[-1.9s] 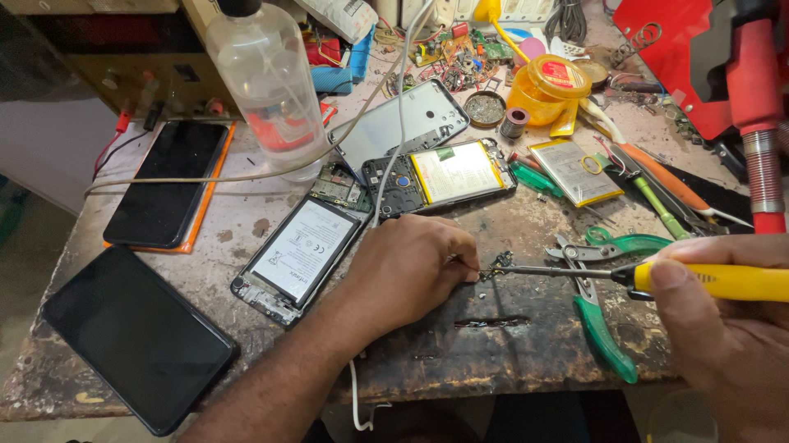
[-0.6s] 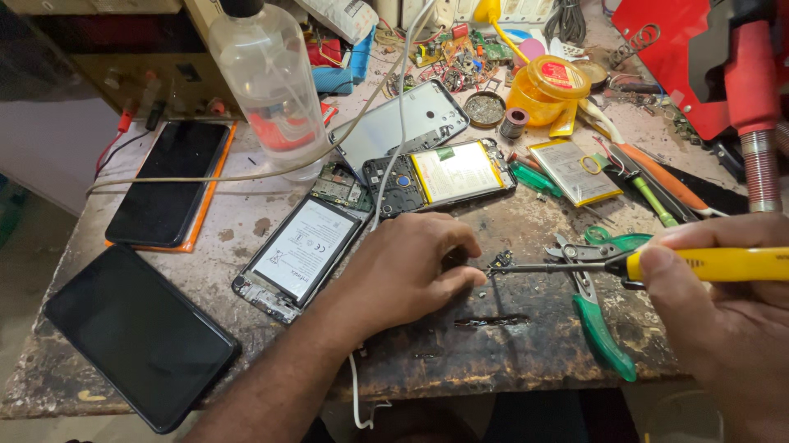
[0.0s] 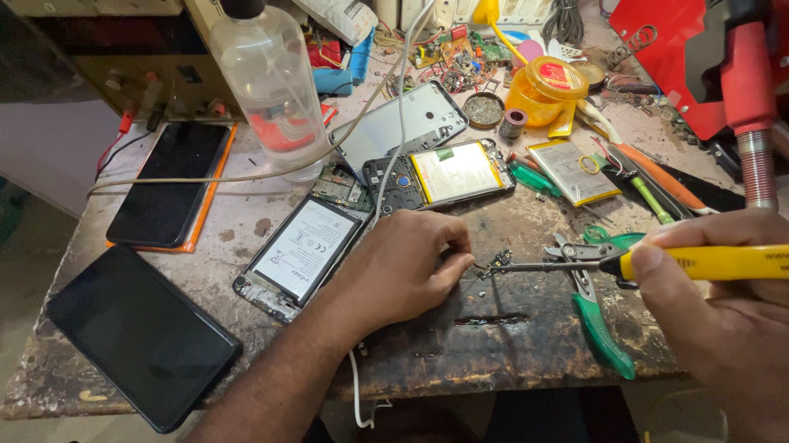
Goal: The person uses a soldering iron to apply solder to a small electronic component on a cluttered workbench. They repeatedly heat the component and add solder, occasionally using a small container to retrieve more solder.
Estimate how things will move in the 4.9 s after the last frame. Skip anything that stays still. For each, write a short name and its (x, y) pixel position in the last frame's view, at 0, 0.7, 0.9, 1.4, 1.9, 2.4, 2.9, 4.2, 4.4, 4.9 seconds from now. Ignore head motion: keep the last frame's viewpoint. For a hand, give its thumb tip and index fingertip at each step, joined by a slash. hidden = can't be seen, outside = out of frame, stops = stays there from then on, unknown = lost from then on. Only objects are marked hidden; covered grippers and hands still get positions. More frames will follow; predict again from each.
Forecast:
yellow-handled soldering iron: (629, 265) (631, 268) (630, 273) (627, 272) (664, 274) (640, 275) (632, 273) (630, 261) stops
left hand: (466, 264)/(464, 257) (466, 264)/(458, 259) (465, 265)/(457, 258) (464, 267)/(457, 259) (461, 261)/(461, 257) (464, 263)/(463, 259) (463, 266)/(459, 260) (462, 269)/(456, 262) (463, 270)/(457, 262) (470, 284)/(459, 264)
right hand: (645, 246)/(670, 242) (649, 253)/(673, 244) (651, 256)/(677, 250) (643, 254)/(671, 241) (700, 254)/(704, 263) (659, 257)/(684, 258) (653, 254)/(676, 253) (650, 242)/(667, 240) (645, 248)/(671, 246) (653, 247)/(674, 244)

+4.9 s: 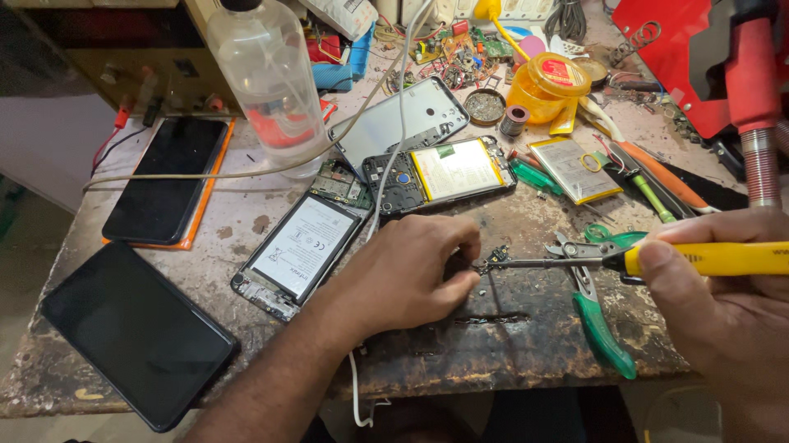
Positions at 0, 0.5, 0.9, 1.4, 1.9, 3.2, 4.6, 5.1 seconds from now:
yellow-handled soldering iron: (632, 261) (629, 262) (631, 259) (632, 257) (627, 258) (679, 258) (697, 268) (682, 278)
left hand: (470, 282)/(459, 262) (468, 277)/(471, 266) (465, 272)/(469, 264) (471, 274)/(476, 264) (462, 273)/(468, 264) (440, 224)/(401, 167) (451, 279)/(445, 266) (461, 277)/(457, 254)
right hand: (655, 246)/(676, 243) (649, 246)/(675, 245) (655, 245)/(679, 240) (648, 240)/(678, 240) (645, 241)/(670, 239) (703, 242)/(709, 239) (736, 277)/(722, 275) (722, 273)/(709, 283)

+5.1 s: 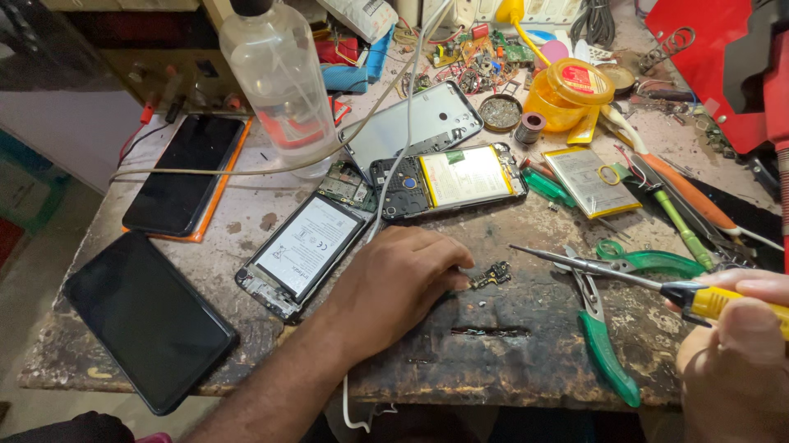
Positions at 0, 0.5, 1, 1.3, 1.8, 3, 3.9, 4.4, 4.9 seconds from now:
yellow-handled soldering iron: (708, 302) outside outside outside (784, 247) (542, 223) (680, 249) (697, 315) (662, 305)
white spool of solder wick: (416, 282) (416, 282) (416, 282) (416, 282) hidden (433, 309) hidden hidden hidden
left hand: (466, 285)/(463, 262) (415, 206)/(402, 227) (459, 254)/(452, 210) (421, 308)/(421, 234) (436, 274)/(440, 239) (463, 269)/(459, 256) (466, 285)/(454, 273) (455, 305)/(458, 292) (469, 296)/(453, 293)
right hand: (753, 300)/(738, 309) outside/(764, 312) outside/(770, 307) outside/(747, 295) (765, 297)/(725, 291) (501, 276)/(526, 253) (656, 275)/(684, 239) (728, 316)/(733, 316) (696, 299)/(696, 291)

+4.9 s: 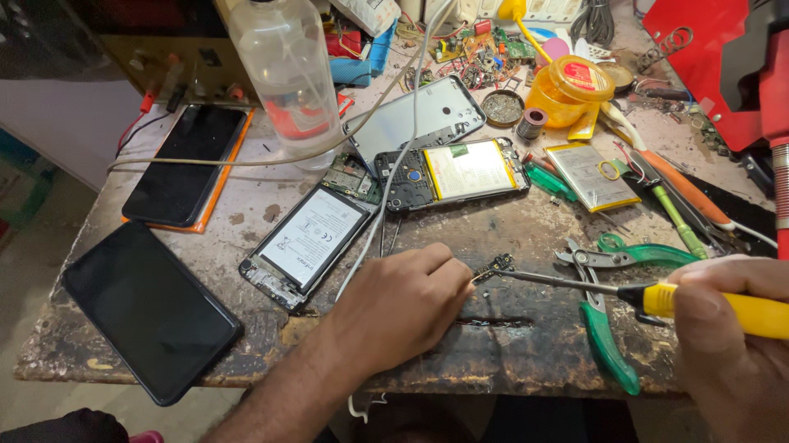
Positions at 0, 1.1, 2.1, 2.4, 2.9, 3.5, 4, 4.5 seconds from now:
yellow-handled soldering iron: (657, 299) (648, 284) (665, 261) (661, 267) (655, 263) (652, 267) stops
right hand: (690, 293)/(690, 286) (676, 256)/(675, 268) (714, 230)/(699, 245) (703, 246)/(701, 260) (700, 230)/(695, 255) (691, 243)/(693, 262) (691, 239)/(689, 250) (689, 239)/(693, 255)

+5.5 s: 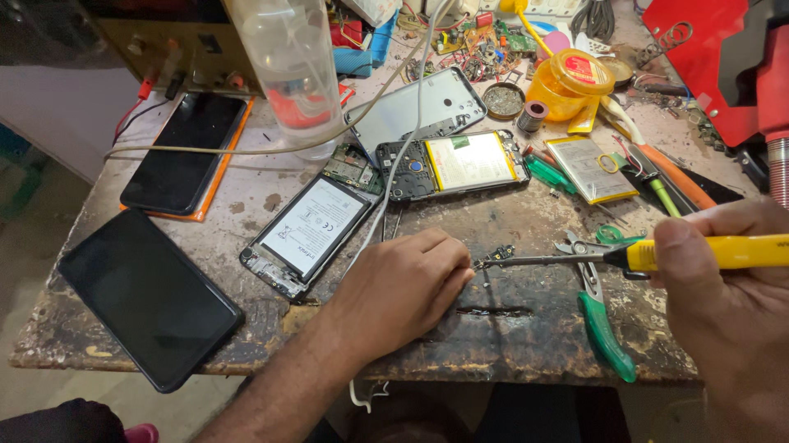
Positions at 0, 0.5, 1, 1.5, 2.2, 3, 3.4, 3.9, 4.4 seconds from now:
yellow-handled soldering iron: (640, 255) (641, 252) (634, 253) (676, 260) (641, 264) (642, 256) stops
right hand: (674, 224)/(677, 234) (673, 211)/(682, 223) (664, 214)/(674, 238) (726, 228)/(699, 257) (674, 230)/(677, 245) (678, 220)/(683, 236) (668, 206)/(675, 219) (666, 209)/(675, 218) (673, 214)/(681, 224)

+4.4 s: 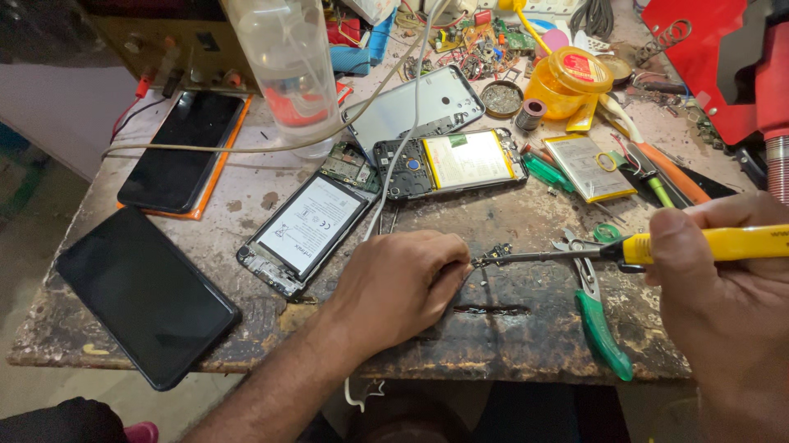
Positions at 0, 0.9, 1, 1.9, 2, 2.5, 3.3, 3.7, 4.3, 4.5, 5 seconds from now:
yellow-handled soldering iron: (636, 250) (674, 261) (672, 260) (645, 262) (645, 260) (648, 268) (639, 265) (637, 264) (713, 260) (721, 271) (741, 259)
left hand: (466, 273)/(459, 265) (467, 269)/(462, 261) (469, 269)/(464, 264) (467, 273)/(460, 267) (469, 272)/(461, 267) (466, 272)/(460, 267) (462, 272)/(458, 266) (464, 271)/(459, 262) (449, 245)/(443, 236) (437, 235)/(444, 203) (495, 260)/(491, 246)
right hand: (671, 213)/(679, 222) (729, 227)/(697, 259) (719, 227)/(694, 254) (671, 226)/(676, 250) (671, 227)/(680, 243) (678, 237)/(681, 247) (667, 230)/(674, 241) (667, 234)/(674, 248) (751, 265)/(720, 274) (767, 291)/(728, 292) outside/(744, 275)

